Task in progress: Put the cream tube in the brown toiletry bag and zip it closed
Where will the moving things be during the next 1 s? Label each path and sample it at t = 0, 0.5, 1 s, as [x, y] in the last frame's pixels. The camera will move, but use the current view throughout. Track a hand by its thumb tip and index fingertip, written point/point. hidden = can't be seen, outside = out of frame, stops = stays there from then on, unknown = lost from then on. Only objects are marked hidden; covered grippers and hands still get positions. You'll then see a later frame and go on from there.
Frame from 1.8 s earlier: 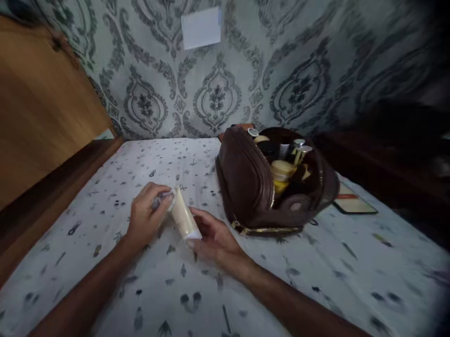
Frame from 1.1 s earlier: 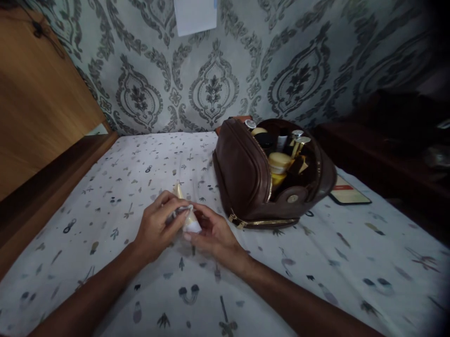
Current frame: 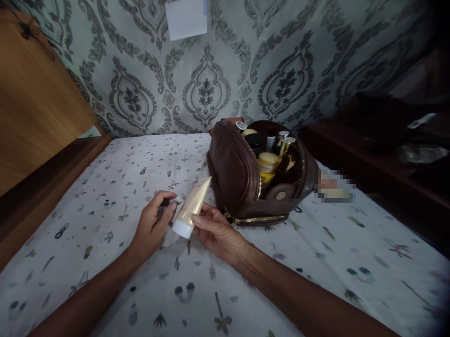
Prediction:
cream tube with white cap: [192, 208] [203, 205] [204, 211]
thin white wipe: [167, 211] [172, 233] [165, 223]
right hand: [191, 217]/[186, 205] [187, 219]/[191, 205] [185, 221]/[195, 200]

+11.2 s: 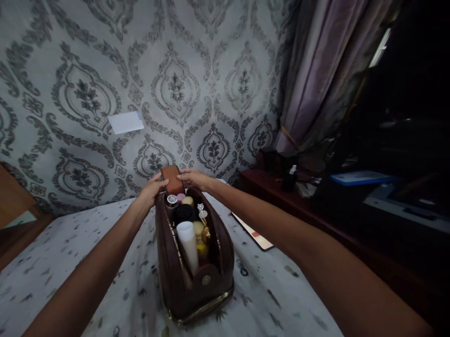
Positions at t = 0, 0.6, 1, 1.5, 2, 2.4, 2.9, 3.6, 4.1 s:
brown toiletry bag: [193, 255] [193, 254] [193, 251] [194, 259] [195, 264] [196, 261] [192, 251] [192, 251] [191, 255]
left hand: [172, 180]/[164, 171] [172, 174]/[169, 170] [172, 183]/[173, 177] [172, 194]/[180, 189] [163, 236]/[163, 249] [200, 283]/[185, 288] [204, 294]/[189, 295] [197, 287]/[187, 306] [183, 284]/[171, 284]
right hand: [174, 178]/[178, 173] [176, 179]/[177, 172] [179, 181]/[178, 176] [190, 189]/[189, 185] [201, 229]/[199, 205] [218, 255]/[216, 232] [212, 279]/[219, 294] [216, 292]/[227, 296] [217, 278]/[213, 269]

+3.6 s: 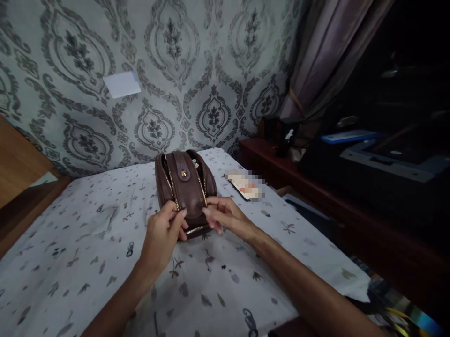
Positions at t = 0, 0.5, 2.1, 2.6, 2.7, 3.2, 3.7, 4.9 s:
brown toiletry bag: [186, 193] [186, 195] [189, 201] [194, 198] [195, 196] [194, 192] [192, 191] [182, 193]
left hand: [187, 209]/[180, 221] [176, 206]/[169, 209] [169, 153]/[172, 157] [171, 156]/[174, 158] [172, 156]/[175, 159] [170, 154]/[171, 158] [171, 153]/[170, 159] [168, 149]/[168, 154]
right hand: [200, 210]/[209, 216] [202, 204]/[201, 202] [185, 157]/[180, 149] [184, 154]/[181, 149] [184, 154]/[181, 149] [183, 154]/[181, 149] [182, 153]/[181, 149] [175, 192]/[164, 173]

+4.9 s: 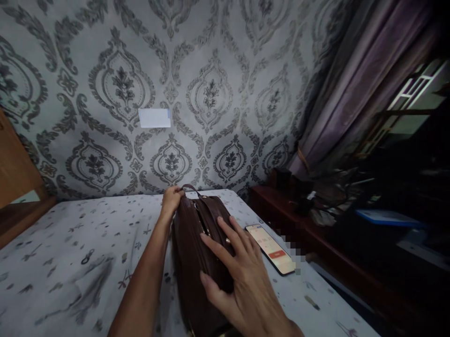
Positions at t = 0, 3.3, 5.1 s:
brown toiletry bag: [205, 257] [211, 261] [215, 268]
left hand: [185, 187]/[183, 191] [187, 182]/[183, 180] unknown
right hand: [210, 267]/[201, 237] [193, 217]/[190, 215] [189, 218]/[188, 212]

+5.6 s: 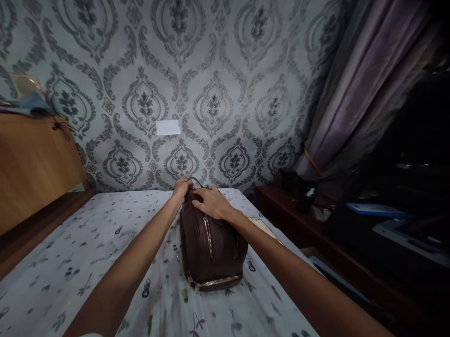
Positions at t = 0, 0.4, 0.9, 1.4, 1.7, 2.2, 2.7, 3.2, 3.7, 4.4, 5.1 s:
left hand: [193, 177]/[191, 176] [193, 177]/[190, 177] [194, 179]/[192, 180] [205, 181]/[202, 183] [211, 184]/[208, 184] [208, 182]/[205, 182] [207, 179]/[204, 180] [210, 184]/[206, 187] [209, 181]/[207, 183] [220, 184]/[213, 185] [224, 197]/[217, 191]
right hand: [193, 201]/[192, 194] [194, 201]/[193, 195] [206, 193]/[204, 185] [224, 215]/[222, 202] [225, 216]/[222, 203] [225, 220]/[223, 205] [225, 221]/[223, 205] [225, 222]/[224, 206] [226, 222]/[222, 207] [225, 222]/[222, 207] [235, 220]/[230, 209]

